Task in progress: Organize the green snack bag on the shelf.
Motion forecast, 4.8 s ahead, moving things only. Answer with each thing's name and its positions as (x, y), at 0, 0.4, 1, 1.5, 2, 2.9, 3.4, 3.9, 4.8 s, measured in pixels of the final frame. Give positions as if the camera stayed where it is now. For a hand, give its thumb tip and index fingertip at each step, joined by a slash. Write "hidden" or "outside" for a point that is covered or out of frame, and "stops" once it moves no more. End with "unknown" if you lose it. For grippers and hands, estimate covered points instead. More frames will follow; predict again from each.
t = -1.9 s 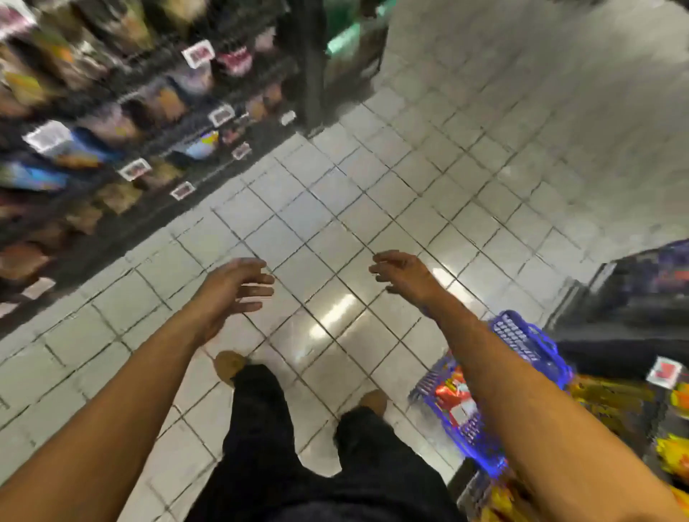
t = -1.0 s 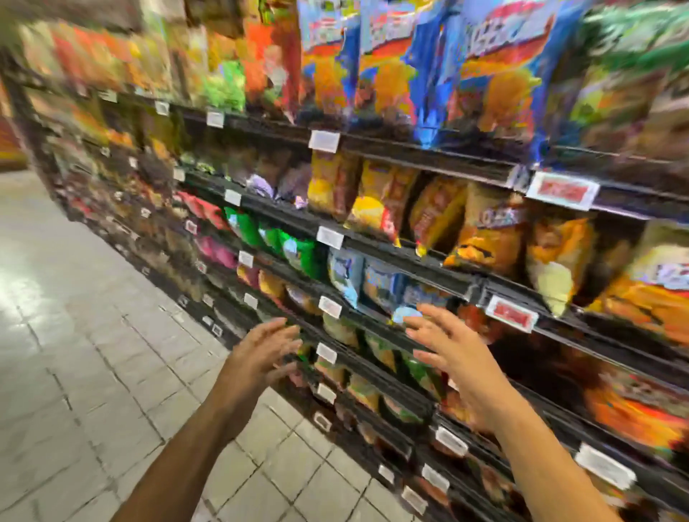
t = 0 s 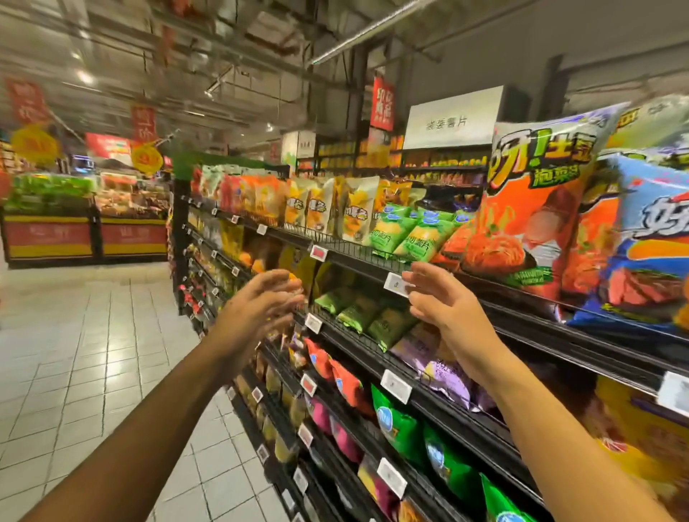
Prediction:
green cucumber chip bag: (390, 231) (390, 231) (390, 231) (390, 231) (385, 233) (372, 214) (372, 217) (385, 205) (393, 196)
left hand: (283, 289)/(289, 270) (311, 240)/(315, 227) (363, 224)/(367, 212) (366, 226)/(370, 219) (371, 238)/(375, 233) (354, 233)/(367, 218) (355, 229)/(366, 223) (364, 220)/(379, 206) (376, 211)/(390, 197)
right hand: (406, 293)/(406, 263) (386, 251)/(389, 229) (411, 223)/(418, 206) (395, 225)/(403, 213) (379, 236)/(398, 229) (368, 227)/(380, 219) (369, 225)/(379, 230) (380, 214)/(395, 213) (383, 209)/(398, 203)

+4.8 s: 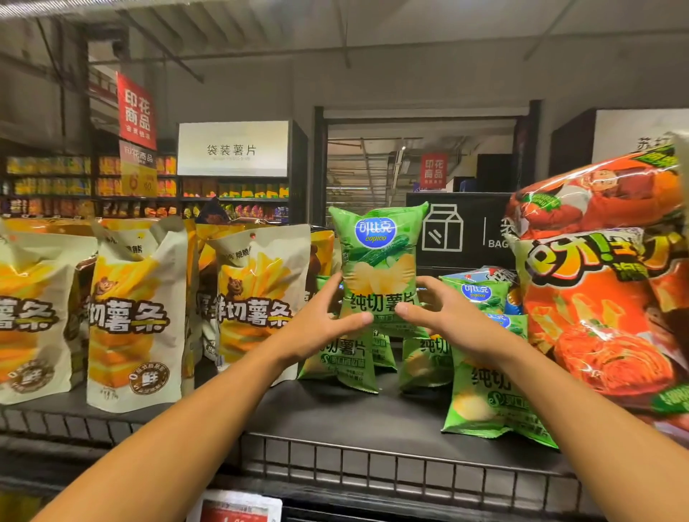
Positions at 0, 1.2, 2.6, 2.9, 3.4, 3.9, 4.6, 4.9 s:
green cucumber chip bag: (378, 269) (366, 278) (386, 259) (393, 267) (408, 277) (407, 280) (382, 268) (381, 268)
left hand: (374, 316)/(351, 267) (322, 279)/(340, 273) (351, 288)/(329, 249) (358, 301)/(344, 257) (368, 309)/(351, 253) (373, 309)/(352, 253) (356, 296)/(337, 294) (359, 292)/(338, 279)
right hand: (394, 309)/(395, 284) (428, 285)/(439, 265) (427, 295)/(435, 251) (424, 306)/(435, 260) (424, 316)/(424, 286) (425, 313)/(422, 289) (409, 304)/(416, 251) (410, 305)/(418, 252)

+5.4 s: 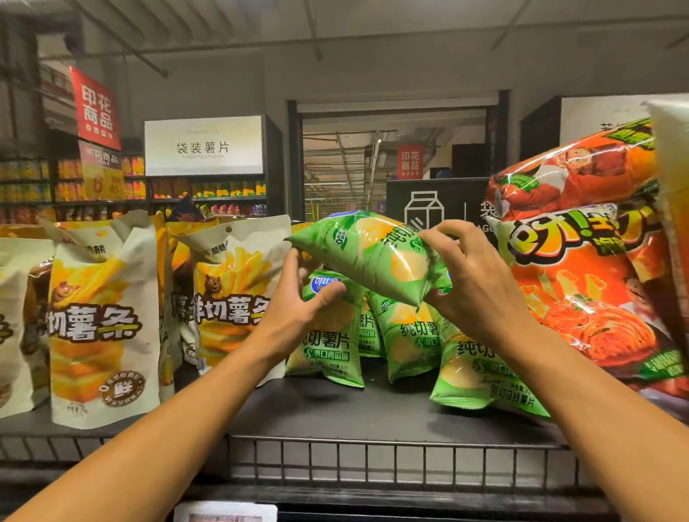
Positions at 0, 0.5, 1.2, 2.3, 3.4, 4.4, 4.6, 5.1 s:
green cucumber chip bag: (366, 255) (346, 275) (355, 305) (326, 346) (337, 346) stops
green cucumber chip bag: (480, 353) (480, 353) (480, 353) (480, 349) (404, 310) (439, 246) (433, 239) (439, 258)
left hand: (343, 279)/(323, 242) (324, 265)/(311, 245) (335, 281)/(316, 239) (323, 275)/(307, 272) (400, 334)/(384, 292) (448, 289)/(413, 247) (438, 284)/(400, 245) (444, 307)/(414, 266)
right hand: (420, 293)/(421, 233) (428, 298)/(381, 250) (384, 311)/(378, 282) (447, 310)/(466, 282) (410, 280)/(415, 259) (452, 222)/(463, 218) (460, 243)/(461, 214) (459, 279)/(442, 262)

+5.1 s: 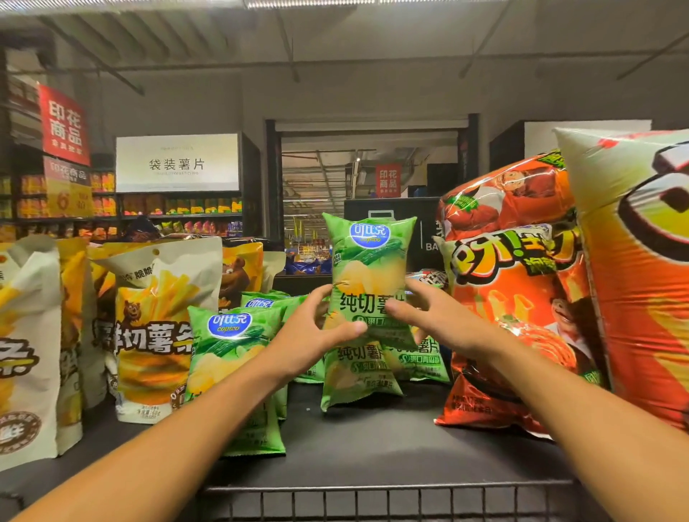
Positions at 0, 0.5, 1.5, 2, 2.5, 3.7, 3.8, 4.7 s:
green cucumber chip bag: (370, 280) (371, 296) (376, 303) (378, 260) (380, 295) (375, 267) (374, 269) (381, 286)
left hand: (368, 332)/(348, 288) (365, 337)/(354, 302) (369, 334)/(360, 297) (359, 322)/(313, 258) (345, 320)/(312, 256) (347, 311)/(289, 253) (345, 310)/(281, 246) (359, 322)/(342, 278)
right hand: (385, 302)/(375, 284) (387, 315)/(380, 291) (398, 348)/(391, 295) (397, 311)/(405, 262) (398, 329)/(407, 248) (411, 303)/(413, 254) (407, 306)/(413, 255) (399, 315)/(405, 263)

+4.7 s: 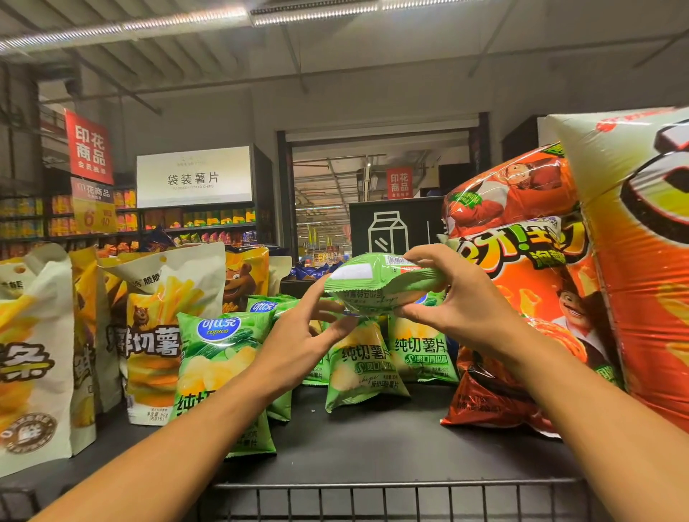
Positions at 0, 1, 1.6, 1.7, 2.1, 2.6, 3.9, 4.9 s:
green cucumber chip bag: (379, 284) (384, 277) (382, 281) (381, 280) (375, 275) (371, 303) (353, 292) (383, 348)
left hand: (356, 320)/(340, 277) (373, 361)/(332, 257) (344, 336)/(338, 261) (342, 332)/(338, 261) (321, 295)/(333, 298) (305, 284)/(300, 341) (316, 275)/(342, 287) (356, 381)/(343, 300)
right hand: (398, 312)/(402, 260) (434, 252)/(428, 273) (435, 247)/(424, 281) (437, 245)/(423, 272) (440, 243)/(417, 249) (430, 258)/(410, 274) (420, 323)/(368, 275) (398, 305)/(391, 266)

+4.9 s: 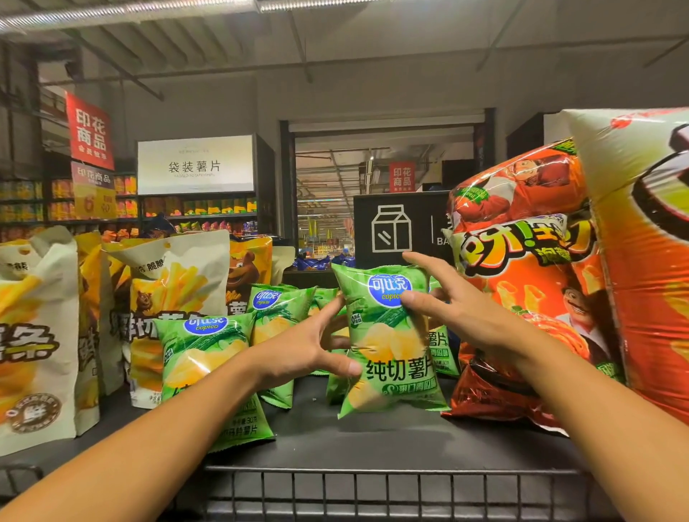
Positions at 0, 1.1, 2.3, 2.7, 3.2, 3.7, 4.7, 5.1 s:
green cucumber chip bag: (390, 339) (423, 373) (433, 384) stops
green cucumber chip bag: (344, 361) (359, 347) (357, 282) (347, 231) (369, 245) (366, 243) (368, 249) (369, 260)
left hand: (359, 372)/(348, 291) (360, 336)/(346, 298) (347, 319)/(326, 268) (340, 289)/(308, 238) (350, 304)/(334, 252) (356, 304)/(334, 254) (333, 277)/(304, 234) (340, 285)/(314, 242)
right hand: (404, 297)/(396, 258) (416, 291)/(419, 300) (419, 292)/(424, 278) (414, 274)/(420, 244) (407, 287)/(405, 252) (398, 293)/(396, 255) (408, 295)/(411, 238) (425, 299)/(417, 236)

